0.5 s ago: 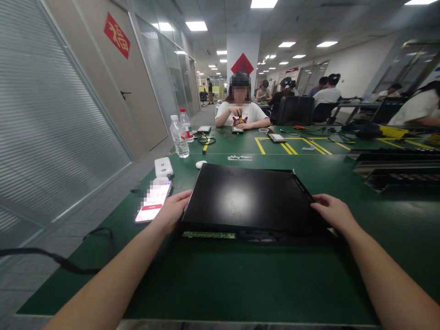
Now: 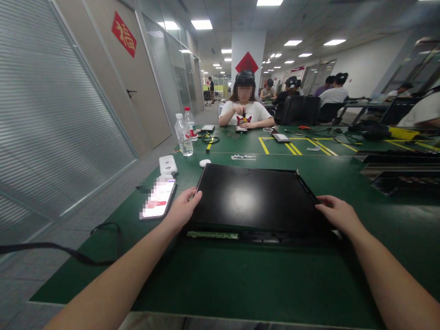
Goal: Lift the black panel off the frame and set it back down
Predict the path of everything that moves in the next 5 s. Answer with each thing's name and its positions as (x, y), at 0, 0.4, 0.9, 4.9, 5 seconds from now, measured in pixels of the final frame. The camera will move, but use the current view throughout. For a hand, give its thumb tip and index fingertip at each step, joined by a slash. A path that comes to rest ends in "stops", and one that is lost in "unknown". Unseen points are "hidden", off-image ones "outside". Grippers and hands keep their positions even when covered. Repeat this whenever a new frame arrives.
thin black display panel: (254, 196) (255, 192) (261, 188) (339, 173) (327, 168)
left hand: (204, 191)/(203, 193) (203, 194)/(204, 189) (199, 190)/(200, 183) (205, 200)/(208, 193) (202, 192)/(204, 189)

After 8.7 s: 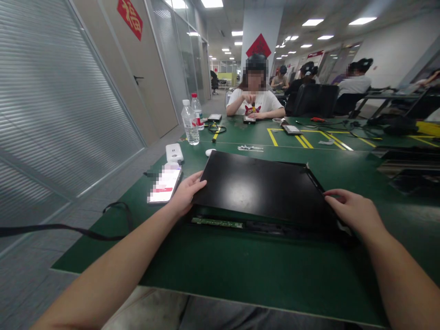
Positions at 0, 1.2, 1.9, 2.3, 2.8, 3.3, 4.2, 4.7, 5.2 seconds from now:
left hand: (210, 184)/(211, 172) (209, 188)/(207, 178) (209, 192)/(207, 184) (210, 192)/(208, 186) (213, 196)/(210, 182) (207, 216)/(215, 195) (207, 215)/(215, 200) stops
right hand: (326, 197)/(323, 198) (326, 197)/(325, 194) (327, 197)/(325, 195) (327, 198)/(324, 195) (327, 196)/(324, 195) (327, 197)/(325, 196) (326, 198)/(322, 198) (313, 201)/(308, 194) (315, 201)/(310, 197)

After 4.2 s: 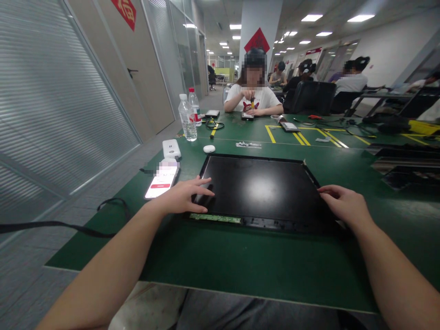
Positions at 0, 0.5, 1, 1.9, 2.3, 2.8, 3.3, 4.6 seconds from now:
thin black display panel: (258, 190) (258, 190) (258, 190) (258, 190) (260, 183) (259, 183) (259, 182) (261, 174)
left hand: (205, 211)/(213, 196) (205, 211)/(213, 195) (205, 210)/(213, 196) (198, 186)/(201, 183) (200, 176)/(203, 172) (201, 175)/(200, 169) (206, 176)/(205, 169) (210, 179)/(210, 164)
right hand: (321, 194)/(318, 193) (309, 197)/(304, 190) (311, 197)/(306, 193) (322, 197)/(320, 194) (324, 197)/(321, 194) (324, 198)/(320, 193) (325, 198)/(320, 193) (320, 189)/(320, 189)

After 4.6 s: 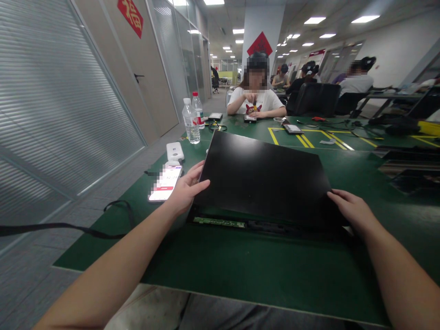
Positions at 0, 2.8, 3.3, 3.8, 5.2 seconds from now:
thin black display panel: (265, 178) (364, 181) hidden hidden (297, 173)
left hand: (213, 183)/(213, 167) (213, 196)/(216, 190) (199, 194)/(213, 188) (202, 195)/(214, 190) (202, 171)/(213, 172)
right hand: (326, 193)/(325, 193) (362, 201)/(367, 191) unknown

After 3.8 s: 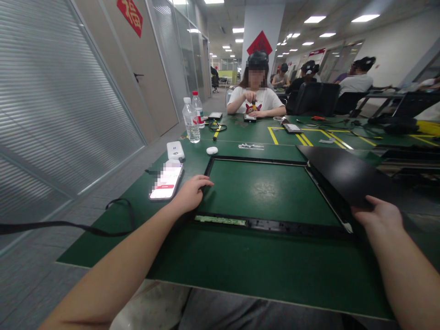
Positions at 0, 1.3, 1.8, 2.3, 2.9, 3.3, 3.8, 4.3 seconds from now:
thin black display panel: hidden (296, 171) (281, 177) (249, 174) (260, 182) (260, 183) stops
left hand: (202, 193)/(214, 188) (203, 170)/(213, 170) (203, 177)/(210, 167) (192, 169)/(200, 157) (206, 179)/(208, 169) (208, 182)/(209, 172) (209, 184)/(207, 176) (214, 186)/(211, 173)

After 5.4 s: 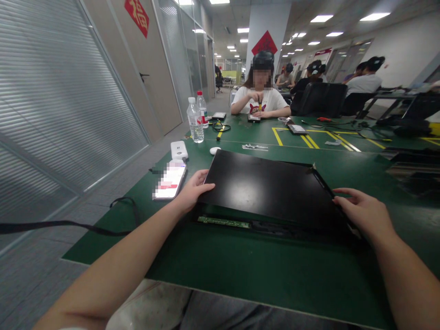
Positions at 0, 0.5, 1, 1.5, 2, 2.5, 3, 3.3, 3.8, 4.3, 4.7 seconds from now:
left hand: (217, 185)/(213, 173) (217, 185)/(214, 172) (218, 186)/(213, 172) (217, 187)/(213, 174) (215, 189)/(212, 186) (215, 191)/(213, 188) (216, 191)/(212, 186) (216, 192)/(215, 183) (218, 214)/(226, 203) (216, 215)/(226, 206) (216, 214)/(226, 207)

